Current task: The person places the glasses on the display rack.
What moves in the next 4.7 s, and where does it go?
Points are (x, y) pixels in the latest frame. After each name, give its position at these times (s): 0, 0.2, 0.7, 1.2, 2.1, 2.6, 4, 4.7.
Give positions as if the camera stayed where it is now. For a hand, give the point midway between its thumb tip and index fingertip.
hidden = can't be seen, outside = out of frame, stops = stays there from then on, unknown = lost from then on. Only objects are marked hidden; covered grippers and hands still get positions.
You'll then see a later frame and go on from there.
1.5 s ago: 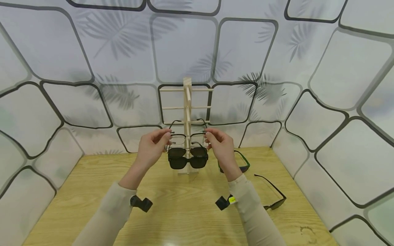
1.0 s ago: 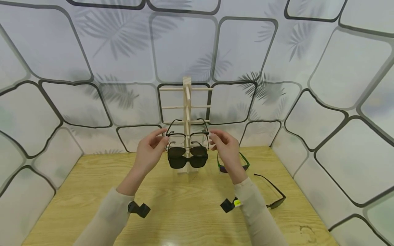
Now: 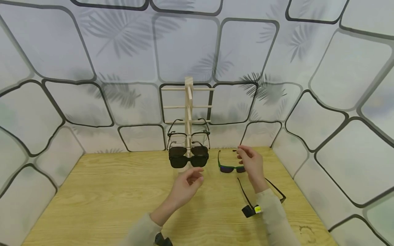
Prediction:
green-framed sunglasses with blue lenses: (234, 169) (234, 169) (234, 169) (234, 169) (234, 168) (235, 167) (251, 146) (246, 139)
left hand: (204, 173) (213, 175) (222, 170) (221, 166) (223, 166) (222, 163) (233, 142) (226, 133)
right hand: (237, 148) (241, 149) (247, 153) (248, 157) (246, 162) (247, 161) (265, 137) (262, 129)

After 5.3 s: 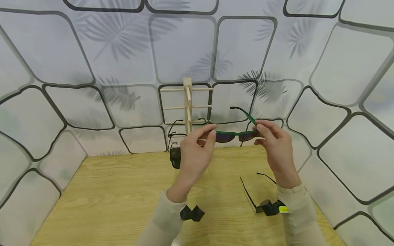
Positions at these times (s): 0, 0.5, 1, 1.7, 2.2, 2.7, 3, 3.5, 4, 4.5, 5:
green-framed sunglasses with blue lenses: (236, 135) (225, 134) (210, 134) (197, 128) (193, 125) (190, 122) (190, 121) stops
left hand: (217, 129) (205, 129) (189, 128) (175, 123) (171, 118) (169, 115) stops
right hand: (255, 123) (244, 121) (229, 121) (218, 119) (214, 116) (212, 113) (211, 111) stops

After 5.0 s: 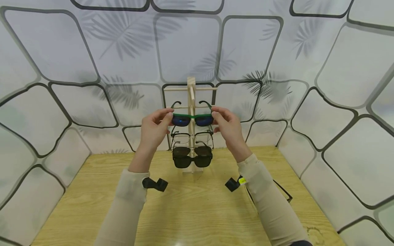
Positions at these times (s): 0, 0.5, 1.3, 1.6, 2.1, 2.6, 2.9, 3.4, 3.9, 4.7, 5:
black oval sunglasses: (289, 199) (289, 199) (289, 199) (289, 199) (289, 199) (289, 199) (289, 199) (289, 199) (275, 203) stops
left hand: (173, 112) (172, 111) (174, 129) (188, 144) (216, 165) (239, 184) (244, 193) (252, 206) (259, 210) (259, 207) (260, 205)
right hand: (211, 110) (212, 110) (224, 121) (234, 132) (248, 149) (265, 161) (275, 167) (285, 176) (288, 179) (287, 183) (284, 186)

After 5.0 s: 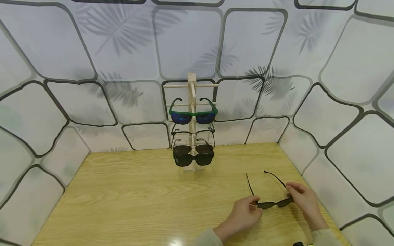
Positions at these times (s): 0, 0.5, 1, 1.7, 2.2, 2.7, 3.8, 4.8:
black oval sunglasses: (276, 204) (275, 201) (272, 194) (268, 181) (261, 168) (251, 154) (237, 123) (204, 102)
left hand: (262, 203) (259, 197) (250, 185) (245, 169) (238, 153) (229, 139) (206, 109) (174, 91)
right hand: (286, 183) (285, 182) (281, 176) (281, 165) (279, 153) (274, 139) (259, 110) (226, 90)

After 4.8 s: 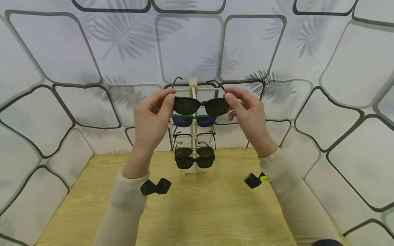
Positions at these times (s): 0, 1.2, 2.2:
black oval sunglasses: (203, 105) (194, 98) (194, 98)
left hand: (175, 94) (169, 87) (171, 89)
right hand: (226, 93) (215, 87) (214, 87)

